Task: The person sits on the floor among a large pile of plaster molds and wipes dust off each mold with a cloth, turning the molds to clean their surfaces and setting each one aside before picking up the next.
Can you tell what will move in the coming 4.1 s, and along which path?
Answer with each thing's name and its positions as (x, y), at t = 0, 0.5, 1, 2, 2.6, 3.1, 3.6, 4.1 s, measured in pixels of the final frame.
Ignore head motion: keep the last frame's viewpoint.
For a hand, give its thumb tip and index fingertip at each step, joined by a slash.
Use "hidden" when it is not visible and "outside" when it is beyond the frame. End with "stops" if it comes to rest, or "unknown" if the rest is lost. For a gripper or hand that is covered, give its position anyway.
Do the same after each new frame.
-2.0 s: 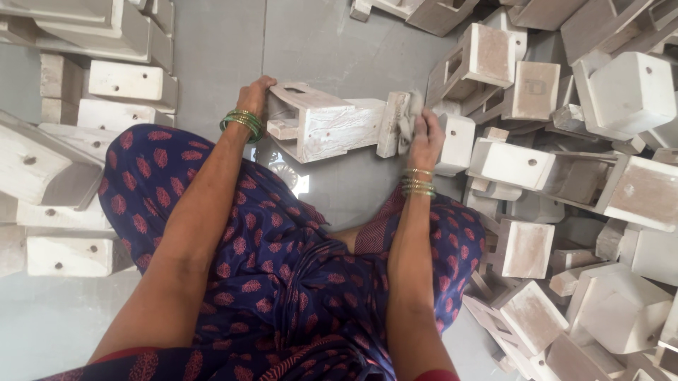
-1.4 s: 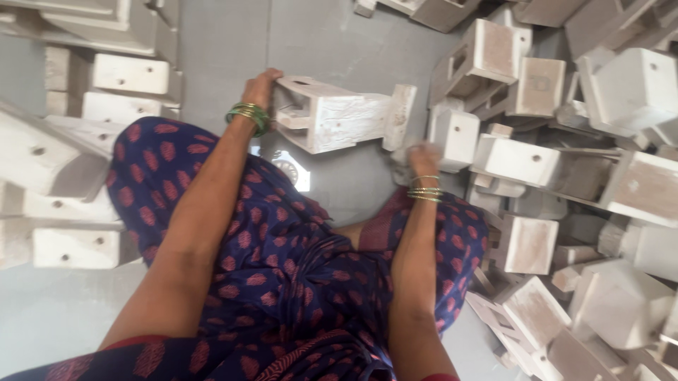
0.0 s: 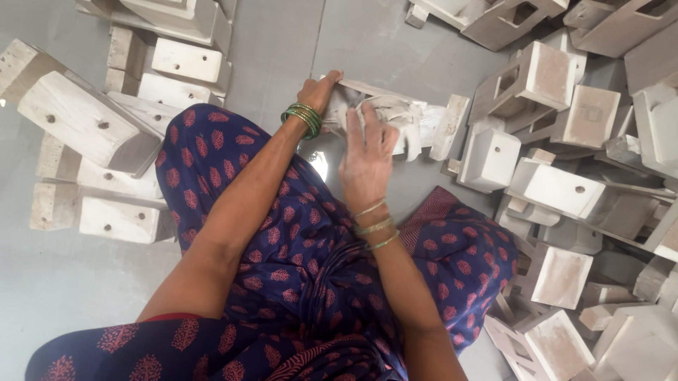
grey dusting cloth: (388, 119) (348, 199) (422, 148) (353, 185) (373, 120) (388, 92) (467, 92) hidden
white truck-shaped mold: (390, 120) (394, 119) (401, 112) (406, 120) (410, 118) (408, 122) (373, 70) outside
left hand: (338, 73)/(327, 92) (343, 69)/(330, 88) (368, 85)/(359, 65) (349, 151)/(367, 72) (352, 143)/(370, 84) (323, 134)/(338, 60) (276, 33)/(263, 16) (290, 38)/(292, 33)
right hand: (356, 145)/(353, 114) (344, 188)/(347, 184) (416, 143)/(438, 126) (336, 186)/(330, 177) (350, 143)/(349, 116) (377, 147)/(362, 77) (392, 140)/(474, 76) outside

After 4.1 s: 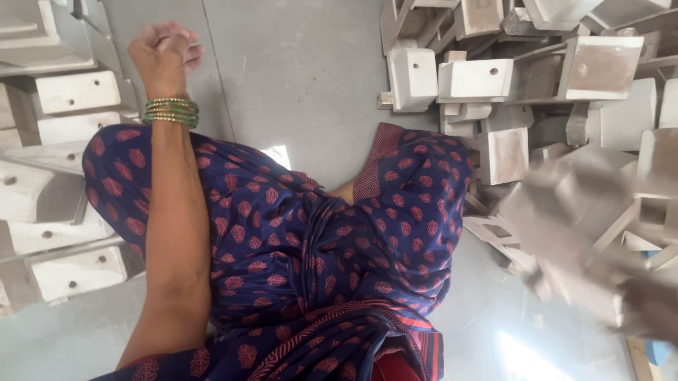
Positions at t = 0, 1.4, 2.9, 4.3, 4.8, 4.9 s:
grey dusting cloth: hidden (394, 118) (329, 126) (380, 103) (372, 106) (372, 106)
white truck-shaped mold: hidden hidden outside (310, 152) (320, 157) (318, 156)
left hand: (180, 34)/(180, 28) (266, 63)/(259, 53) outside unknown
right hand: (568, 280)/(670, 236) (391, 123)/(398, 100) (327, 144)/(331, 111) (368, 110)/(366, 102) (359, 107)/(355, 114) (359, 106)/(355, 113)

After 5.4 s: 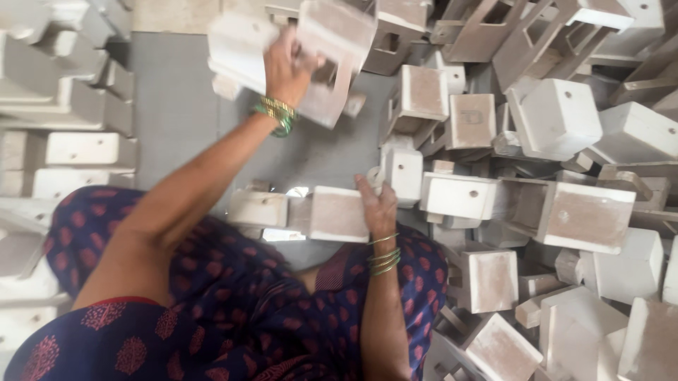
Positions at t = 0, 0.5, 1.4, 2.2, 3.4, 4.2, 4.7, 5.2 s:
grey dusting cloth: (374, 180) (415, 204) (356, 200) (357, 175) (293, 191) (312, 243) (378, 210) (394, 206)
white truck-shaped mold: (301, 213) (321, 204) (318, 195) (325, 184) (343, 188) (342, 185) (343, 187) (334, 188)
white truck-shaped mold: (291, 58) (279, 125) (275, 134) stops
left hand: (322, 58)/(305, 47) (315, 133)/(305, 123) (279, 200)/(289, 177) (286, 194)/(263, 155) (241, 180)/(275, 178) (275, 182)/(278, 175) (306, 215)/(275, 182) (300, 216)/(264, 186)
right hand: (360, 178)/(362, 183) (399, 184)/(422, 188) (348, 200)/(355, 175) (349, 178)/(357, 159) (278, 191)/(280, 170) (326, 241)/(313, 227) (375, 208)/(393, 200) (383, 212)/(396, 203)

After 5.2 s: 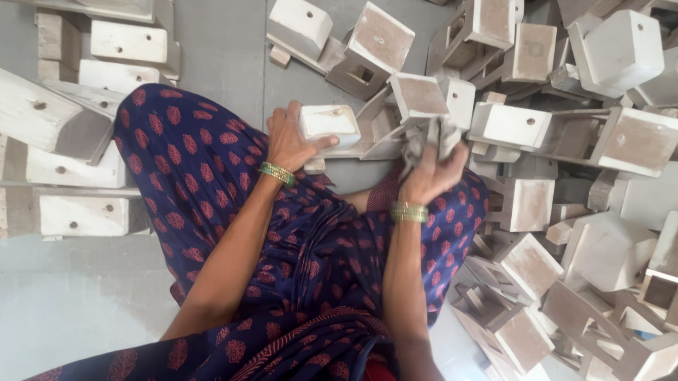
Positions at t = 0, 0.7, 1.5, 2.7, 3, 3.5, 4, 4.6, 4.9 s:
grey dusting cloth: (432, 140) (409, 147) (431, 179) (316, 161) (366, 163) (329, 162) (323, 157) (323, 168) (334, 164)
white truck-shaped mold: (373, 120) (373, 121) (393, 128) (381, 110) (383, 110) (382, 111) (383, 113) stops
left hand: (338, 145)/(301, 113) (342, 136)/(308, 110) (336, 152)/(314, 95) (342, 122)/(314, 88) (342, 121)/(319, 91) (341, 121)/(317, 89) (341, 126)/(318, 90) (343, 129)/(322, 93) (342, 131)/(324, 94)
right hand: (420, 146)/(435, 137) (407, 145)/(419, 137) (469, 170)/(465, 146) (316, 158)/(319, 146) (370, 158)/(371, 149) (337, 164)/(324, 149) (327, 165)/(317, 150) (335, 164)/(320, 148) (346, 163)/(339, 151)

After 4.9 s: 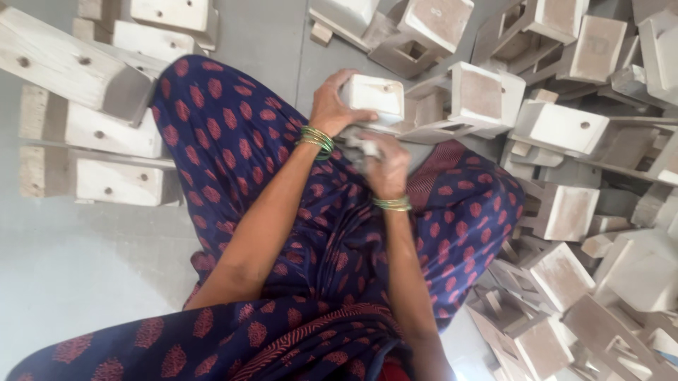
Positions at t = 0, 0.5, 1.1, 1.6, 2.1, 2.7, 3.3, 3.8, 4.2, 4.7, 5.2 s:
grey dusting cloth: (361, 150) (397, 109) (377, 125) (414, 128) (365, 102) (384, 90) (390, 101) (385, 85) (354, 138) (420, 94) (426, 93)
white truck-shaped mold: (424, 103) (415, 111) (415, 115) (410, 128) (415, 130) (415, 127) (416, 129) (418, 127) (411, 134) stops
left hand: (374, 117)/(358, 76) (366, 104)/(350, 75) (366, 115)/(343, 104) (368, 141)/(347, 89) (367, 140)/(349, 90) (368, 138)/(348, 89) (369, 139)/(350, 89) (373, 132)/(352, 91) (353, 110)/(335, 92) (353, 109)/(341, 100) (354, 111)/(341, 97)
right hand: (373, 151)/(368, 138) (412, 113)/(415, 93) (397, 141)/(392, 123) (426, 124)/(424, 105) (383, 101)/(372, 89) (385, 100)/(384, 86) (409, 114)/(393, 89) (406, 93)/(396, 74) (345, 163)/(350, 139) (437, 103)/(437, 94) (441, 105)/(441, 99)

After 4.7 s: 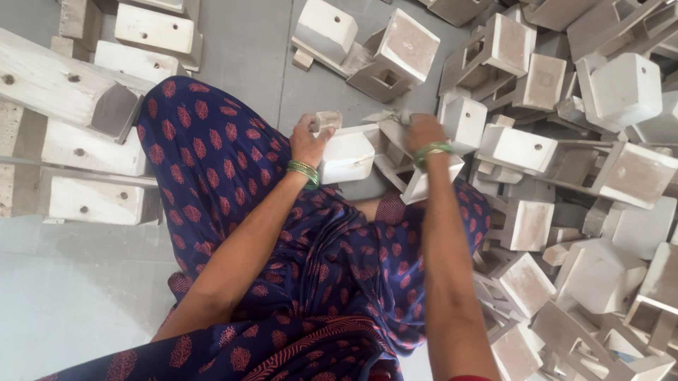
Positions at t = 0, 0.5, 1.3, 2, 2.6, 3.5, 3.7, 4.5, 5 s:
grey dusting cloth: (394, 116) (400, 116) (430, 162) (385, 102) (377, 100) (379, 111) (379, 120) (375, 120) (371, 115)
white truck-shaped mold: (386, 155) (388, 155) (378, 139) (383, 123) (385, 120) (387, 127) (385, 126) (374, 117) (376, 117)
left hand: (332, 130)/(320, 120) (333, 131)/(320, 118) (322, 115)/(312, 115) (340, 125)/(320, 116) (342, 125)/(326, 118) (345, 126)/(329, 122) (343, 121)/(328, 112) (364, 133)/(369, 112) (355, 139)/(367, 121)
right hand: (410, 125)/(410, 117) (414, 127)/(413, 121) (468, 175)/(461, 162) (361, 127)/(374, 113) (345, 110)/(363, 119) (350, 111)/(362, 127) (356, 117)/(372, 129) (405, 130)/(439, 112) (404, 131)/(438, 112)

